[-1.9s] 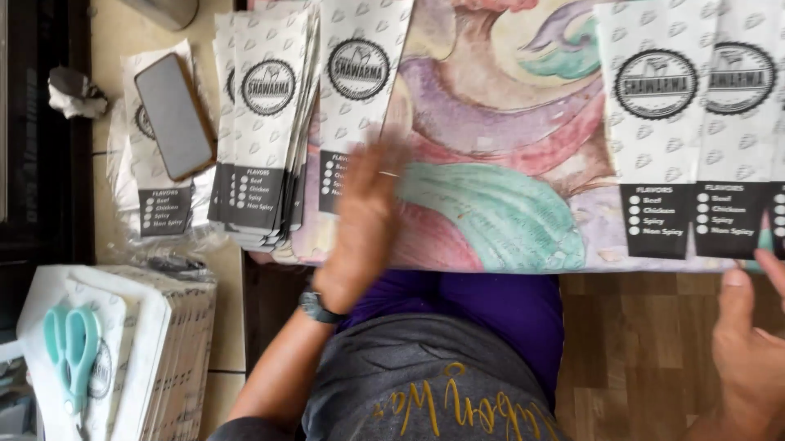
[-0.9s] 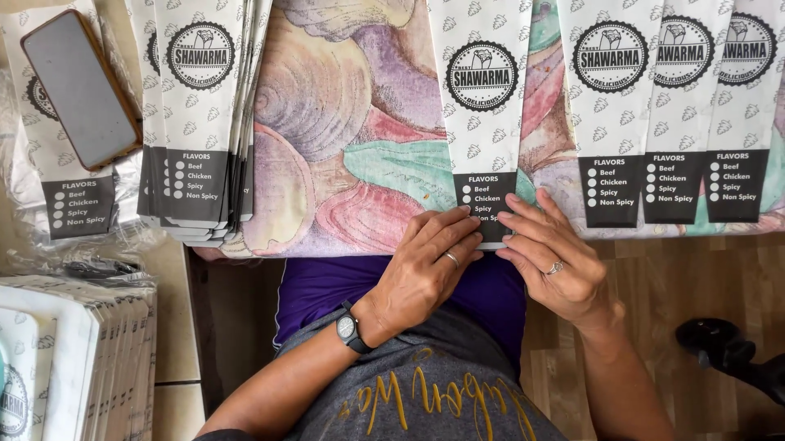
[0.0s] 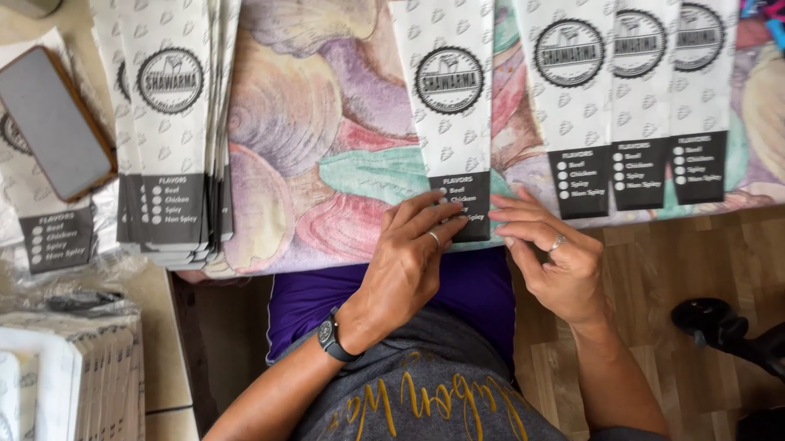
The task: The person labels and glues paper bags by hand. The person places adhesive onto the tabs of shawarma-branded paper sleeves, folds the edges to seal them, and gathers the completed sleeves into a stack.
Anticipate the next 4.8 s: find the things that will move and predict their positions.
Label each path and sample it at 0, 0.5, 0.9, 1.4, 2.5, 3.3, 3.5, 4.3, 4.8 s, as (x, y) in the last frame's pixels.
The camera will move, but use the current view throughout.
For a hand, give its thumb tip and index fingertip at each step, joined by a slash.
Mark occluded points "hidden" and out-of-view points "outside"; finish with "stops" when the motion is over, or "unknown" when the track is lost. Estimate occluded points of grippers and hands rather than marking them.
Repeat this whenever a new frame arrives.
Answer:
shawarma paper sleeve: (453, 116) (507, 98) (508, 107) stops
shawarma paper sleeve: (173, 123) (173, 123) (173, 123) (383, 111) (413, 123) (423, 119) (447, 113) (459, 117) (459, 117)
shawarma paper sleeve: hidden hidden hidden (150, 131) (150, 131) (150, 131) (150, 131) (277, 116) (376, 129)
shawarma paper sleeve: hidden hidden hidden hidden hidden hidden hidden (201, 135) (308, 138)
left hand: (451, 235)/(466, 223) (511, 218)/(528, 203) (320, 193)/(330, 147) (342, 216)/(370, 161) (423, 240)/(421, 231) (428, 238)/(445, 210) (453, 234)/(468, 209) (275, 204)/(256, 162) (321, 224)/(328, 185)
right hand: (499, 228)/(496, 233) (579, 212)/(580, 199) (566, 212)/(567, 203) (521, 217)/(519, 210) (433, 237)/(436, 236) (527, 215)/(519, 201) (523, 218)/(528, 198) (516, 215)/(518, 209) (382, 264)/(379, 242)

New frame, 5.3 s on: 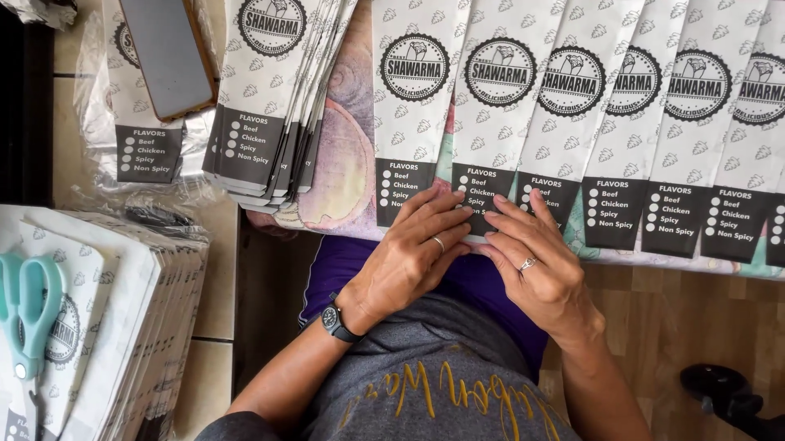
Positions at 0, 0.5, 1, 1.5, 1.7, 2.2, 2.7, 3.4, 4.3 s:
shawarma paper sleeve: (410, 110) (410, 110) (410, 110) (410, 110) (410, 110) (445, 119) (447, 113) (442, 114) (436, 112)
left hand: (470, 248)/(472, 228) (470, 231)/(469, 222) (456, 230)/(487, 212) (473, 233)/(505, 213) (451, 228)/(487, 203) (429, 206)/(447, 175) (430, 240)/(431, 218) (425, 228)/(423, 223) (324, 173)/(328, 151)
right hand: (474, 246)/(485, 237) (489, 229)/(494, 229) (537, 234)/(523, 226) (559, 234)/(559, 220) (565, 235)/(562, 224) (497, 238)/(495, 224) (444, 242)/(448, 225) (438, 230)/(442, 227) (450, 224)/(441, 223)

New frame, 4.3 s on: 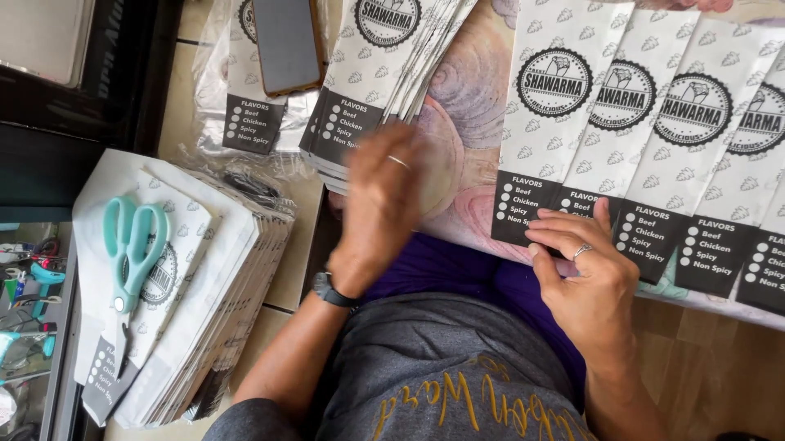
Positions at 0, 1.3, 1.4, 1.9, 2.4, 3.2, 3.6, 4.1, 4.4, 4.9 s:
shawarma paper sleeve: (372, 59) (482, 108) (481, 108) (483, 113) (483, 114) (489, 117) stops
shawarma paper sleeve: hidden (368, 61) (368, 61) (368, 61) (368, 61) (368, 61) (370, 62) (395, 72) (420, 80) (439, 98)
left hand: (417, 168)/(427, 147) (444, 211)/(464, 199) (454, 230)/(461, 215) (448, 228)/(451, 221) (459, 220)/(447, 210) (422, 197)/(433, 195) (392, 157)/(363, 111) (382, 131)/(382, 122) (430, 169)/(417, 150) (418, 196)/(416, 172)
right hand: (536, 238)/(528, 236) (530, 243)/(515, 224) (500, 239)/(491, 222) (465, 231)/(470, 228) (469, 221)/(474, 224) (471, 224)/(471, 223) (473, 228)/(463, 214) (474, 228)/(459, 211) stops

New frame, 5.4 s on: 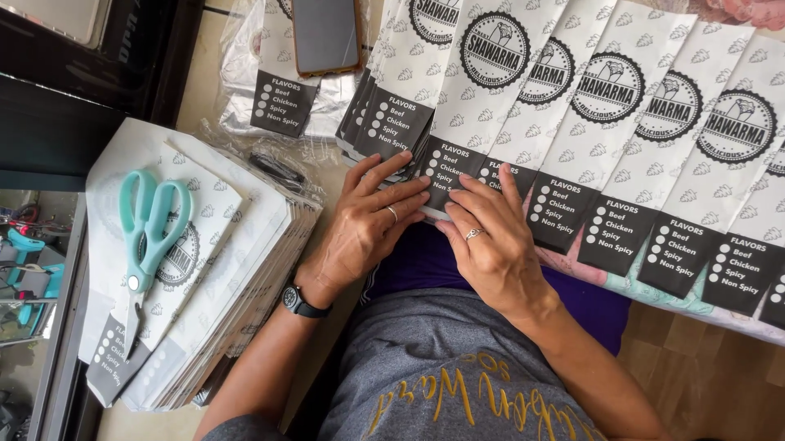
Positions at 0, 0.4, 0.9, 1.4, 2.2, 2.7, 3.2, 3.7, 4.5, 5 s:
shawarma paper sleeve: (476, 94) (476, 97) (481, 98) (503, 112) stops
left hand: (427, 211)/(430, 195) (429, 203)/(429, 195) (436, 203)/(429, 195) (425, 197)/(441, 198) (733, 305)/(730, 302) (741, 303)/(658, 294) outside outside outside outside
right hand: (437, 219)/(445, 205) (442, 212)/(448, 212) (447, 207)/(454, 207) (522, 219)/(519, 207) outside outside outside outside outside outside

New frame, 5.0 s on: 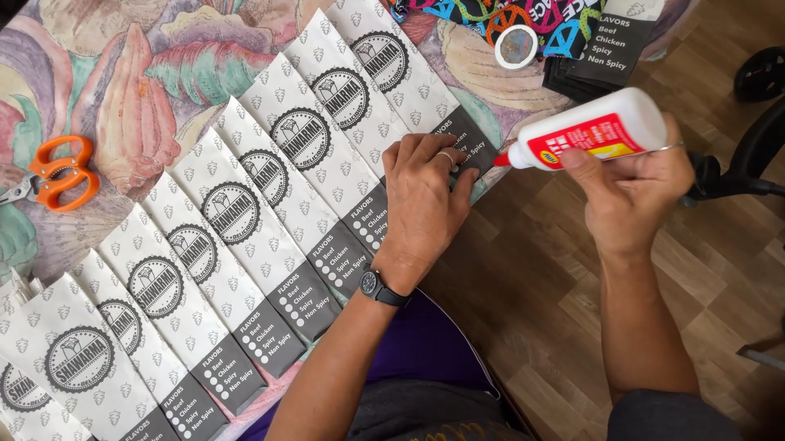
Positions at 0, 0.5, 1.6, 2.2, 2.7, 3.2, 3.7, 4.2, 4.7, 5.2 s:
white glue bottle with red tip: (589, 132) (581, 129) (512, 173) (494, 188) (517, 175) (526, 168) (558, 163) (474, 202) (478, 200) (440, 225)
left hand: (472, 171)/(462, 161) (440, 167)/(461, 162) (442, 240)/(424, 197) (446, 240)/(424, 194) (425, 213)/(424, 197) (398, 209)/(423, 195) (395, 210)/(418, 193) (401, 262)/(385, 234) (401, 260)/(382, 234) (368, 249)/(382, 237)
right hand: (565, 148)/(612, 120) (556, 143)/(598, 124) (500, 188)/(530, 158) (487, 202)/(516, 171) (507, 190)/(542, 166) (514, 182)/(549, 160) (554, 174)/(589, 158) (467, 217)/(494, 184) (471, 217)/(498, 177) (444, 241)/(465, 203)

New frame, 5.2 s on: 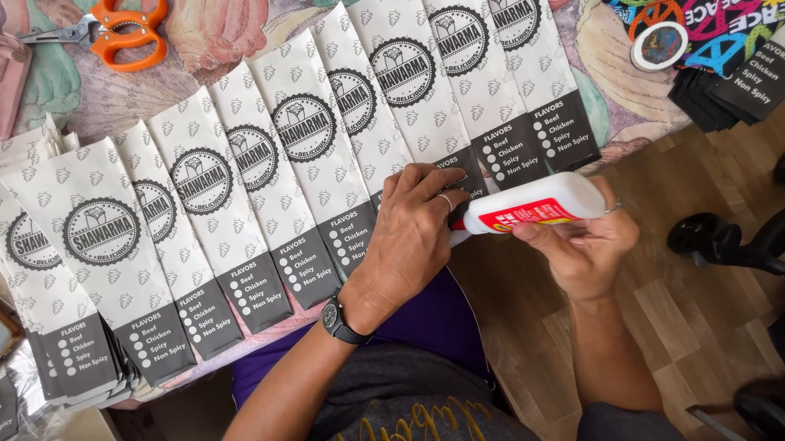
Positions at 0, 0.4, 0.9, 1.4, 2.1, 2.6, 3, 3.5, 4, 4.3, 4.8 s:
white glue bottle with red tip: (530, 206) (613, 190) (499, 218) (535, 208) (542, 205) (445, 236) (433, 240) (421, 248) (462, 231) (385, 255) (405, 247)
left hand: (444, 208)/(463, 201) (434, 202)/(459, 192) (417, 263)/(407, 226) (410, 240)/(405, 226) (374, 235)/(397, 227) (359, 282)/(348, 254) (360, 284)/(346, 255) (330, 263)/(342, 258) (302, 271)/(308, 264) (311, 307)/(299, 284) (308, 305)/(296, 287)
right hand: (523, 223)/(558, 192) (601, 205)/(637, 185) (487, 236)/(515, 205) (522, 226)/(557, 198) (536, 219)/(577, 172) (436, 255)/(456, 222) (425, 259)/(442, 227) (422, 269)/(445, 234) (457, 250)/(485, 213) (381, 275)/(402, 242) (400, 265)/(422, 226)

